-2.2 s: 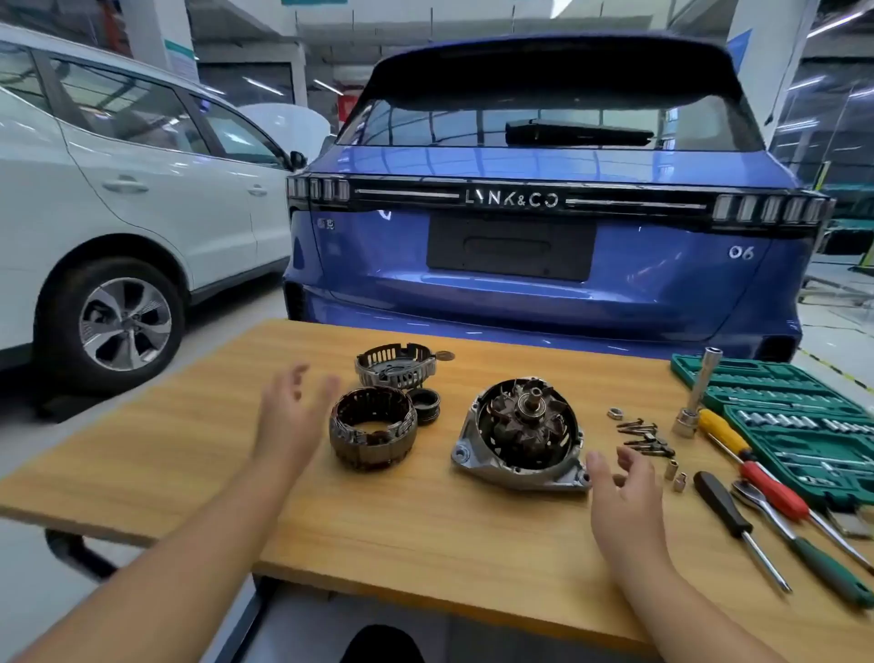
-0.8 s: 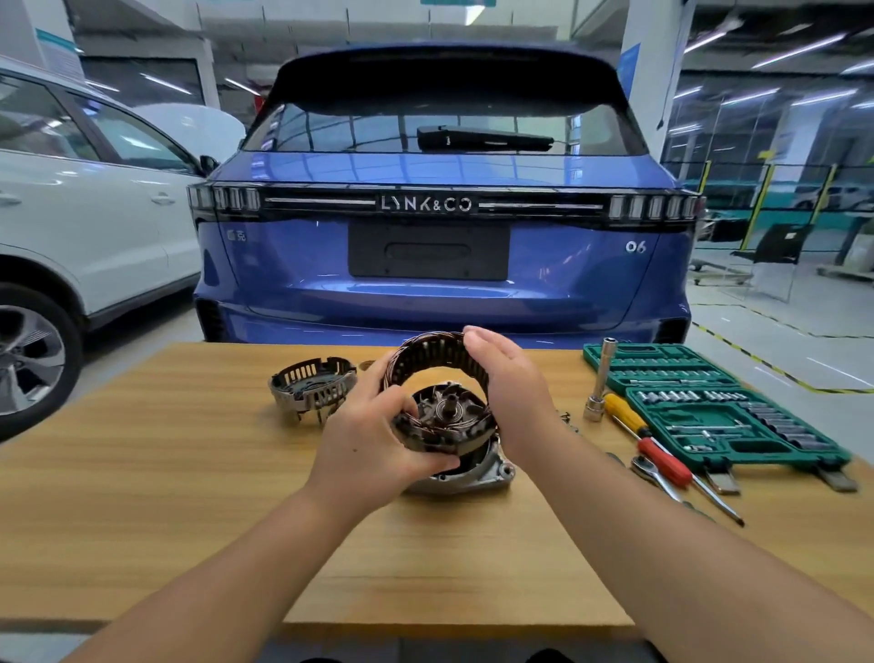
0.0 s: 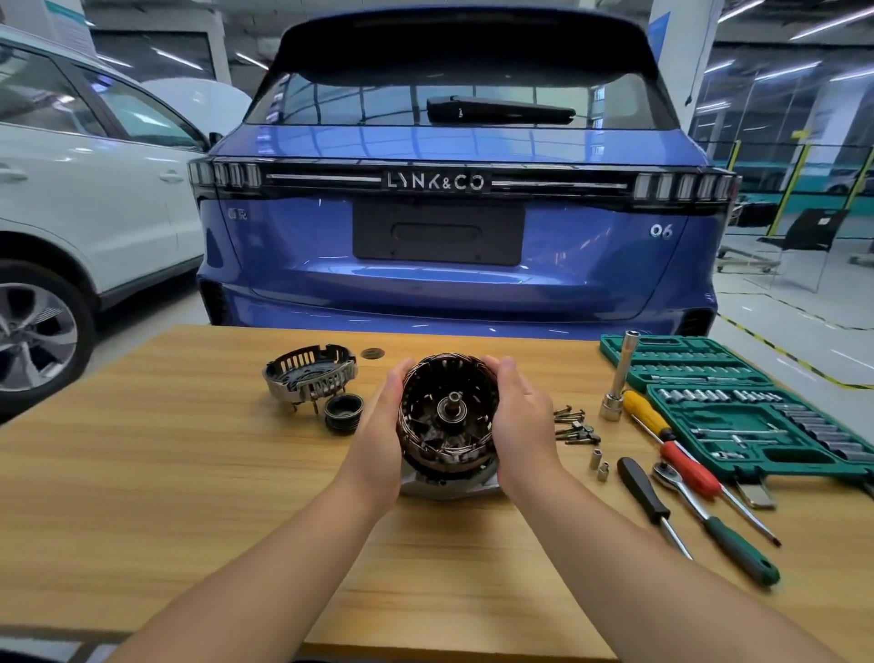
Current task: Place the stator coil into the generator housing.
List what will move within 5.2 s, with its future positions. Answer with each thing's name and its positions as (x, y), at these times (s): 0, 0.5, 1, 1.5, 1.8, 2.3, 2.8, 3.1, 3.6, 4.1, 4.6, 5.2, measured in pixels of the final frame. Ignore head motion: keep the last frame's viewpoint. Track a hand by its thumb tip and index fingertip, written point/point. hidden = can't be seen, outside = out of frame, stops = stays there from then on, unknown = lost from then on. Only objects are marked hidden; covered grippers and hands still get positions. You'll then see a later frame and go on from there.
copper-wound stator coil ring: (448, 411) (450, 421) (450, 430) stops
left hand: (412, 362)/(442, 360) (412, 365)/(428, 356) (407, 396)/(411, 382) (372, 410)/(369, 398) (319, 421)/(291, 376) (310, 414)/(305, 367) (316, 425)/(307, 373) (330, 425)/(308, 385) (404, 424)/(390, 411) (393, 421)/(394, 418) (387, 410)/(390, 411) (421, 411)/(420, 422)
right hand: (507, 356)/(476, 357) (496, 371)/(467, 371) (489, 392)/(485, 388) (500, 423)/(507, 402) (498, 423)/(493, 414) (499, 420)/(486, 419) (500, 420)/(487, 422) (499, 419)/(487, 418) (500, 428)/(483, 426) (501, 428)/(483, 431) (492, 421)/(475, 437) (475, 440)/(468, 439)

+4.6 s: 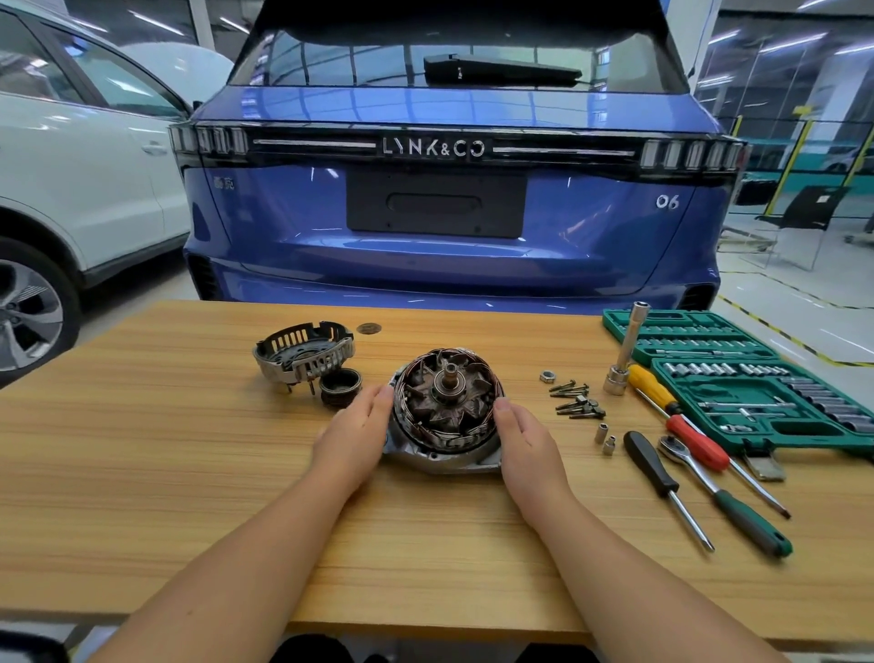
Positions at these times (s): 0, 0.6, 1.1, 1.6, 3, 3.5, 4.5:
copper-wound stator coil ring: (447, 402) (448, 401) (449, 411) (455, 439) hidden hidden hidden
silver generator housing with rotor: (444, 413) (449, 413) (450, 417) (451, 438) (461, 431) (479, 448) (475, 461)
left hand: (387, 383)/(389, 385) (423, 384)/(421, 396) (419, 405)/(415, 383) (419, 457)/(411, 394) (462, 482)/(443, 406) (486, 517)/(456, 436) (431, 369)/(415, 369)
right hand: (498, 394)/(479, 411) (479, 414)/(472, 413) (483, 438)/(470, 414) (496, 489)/(475, 404) (477, 384)/(491, 366) (496, 407)/(494, 381) (492, 424)/(466, 372)

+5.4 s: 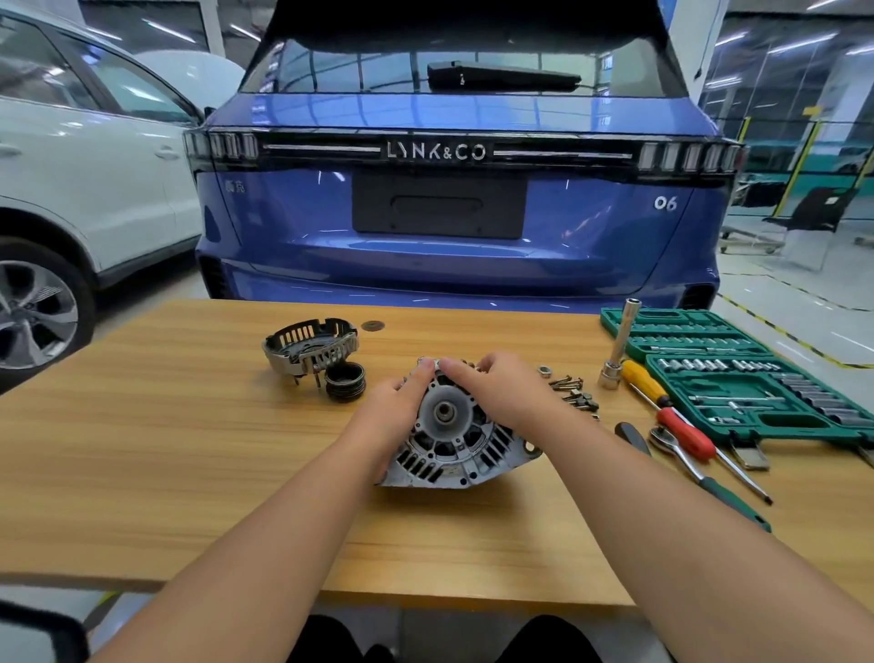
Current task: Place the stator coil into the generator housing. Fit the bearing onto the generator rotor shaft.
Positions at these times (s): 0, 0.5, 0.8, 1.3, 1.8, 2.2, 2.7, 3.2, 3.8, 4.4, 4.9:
black cylindrical bearing (pulley): (344, 380) (344, 380) (344, 380) (347, 382) (364, 374) (445, 406) (457, 406) (453, 407) (450, 406) (449, 412) (449, 400)
left hand: (428, 354)/(422, 388) (420, 360)/(421, 383) (352, 415)/(341, 390) (359, 403)/(342, 382) (388, 387)/(369, 398) (462, 439)/(440, 423) (477, 438)/(451, 366) (446, 410)/(406, 346) (439, 409)/(417, 369) (436, 411)/(417, 368) (437, 396)/(416, 365)
right hand: (438, 357)/(472, 385) (451, 363)/(474, 371) (544, 395)/(516, 417) (543, 398)/(510, 429) (493, 417)/(481, 409) (506, 404)/(493, 411) (510, 401)/(493, 409) (510, 401)/(488, 403) (461, 414)/(468, 362) (462, 412)/(470, 366) (460, 400)/(476, 364)

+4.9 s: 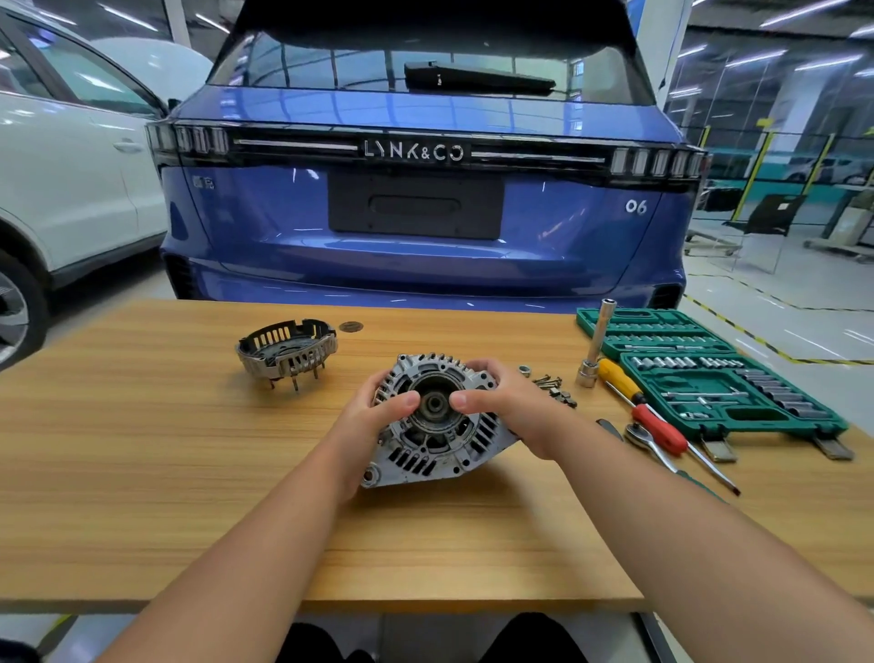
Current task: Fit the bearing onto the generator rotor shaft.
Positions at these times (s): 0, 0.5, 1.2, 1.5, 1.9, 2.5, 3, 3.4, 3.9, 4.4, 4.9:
small silver shaft nut: (524, 370) (518, 366) (507, 360) (502, 357) hidden hidden hidden hidden hidden (453, 401) hidden
left hand: (422, 398)/(399, 366) (393, 410)/(392, 403) (396, 410)/(391, 408) (397, 410)/(385, 395) (413, 422)/(380, 392) (436, 429)/(393, 393) (435, 428)/(392, 393) (433, 427)/(402, 398) stops
right hand: (445, 402)/(460, 365) (521, 361)/(514, 361) (516, 400)/(511, 402) (502, 358)/(497, 356) (453, 413)/(444, 408) (452, 398)/(448, 393) (445, 401)/(461, 404) (445, 402)/(463, 403) (444, 402)/(447, 397) (445, 397)/(474, 416) (444, 402)/(465, 407)

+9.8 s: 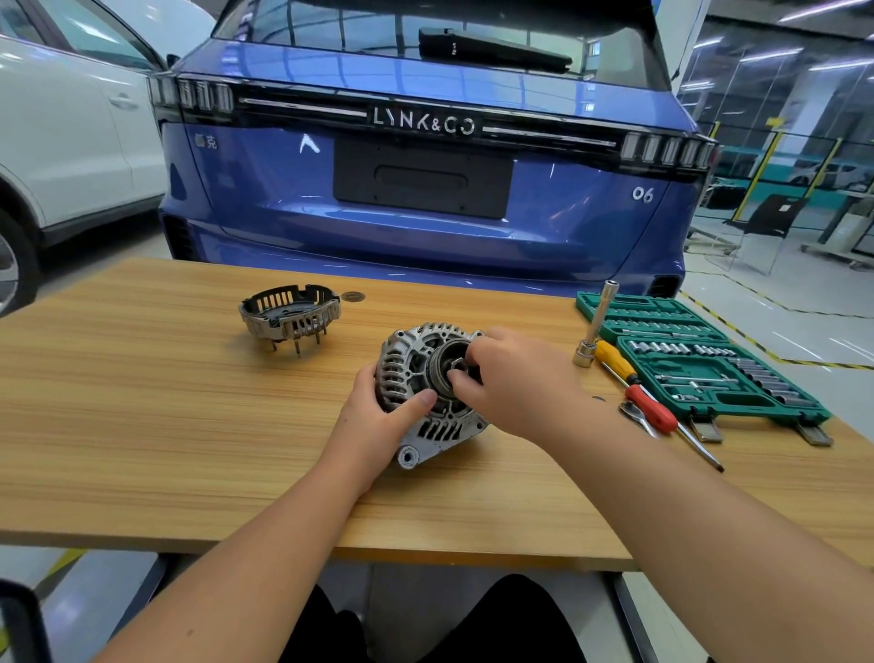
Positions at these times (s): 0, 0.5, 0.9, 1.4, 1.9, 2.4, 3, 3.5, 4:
right hand: (447, 360)/(475, 372) (454, 362)/(480, 377) (451, 367)/(478, 375) (454, 368)/(468, 362) (457, 368)/(475, 377) (451, 362)/(478, 385) (455, 372)/(468, 367) (450, 369)/(468, 375) (460, 379)/(475, 373)

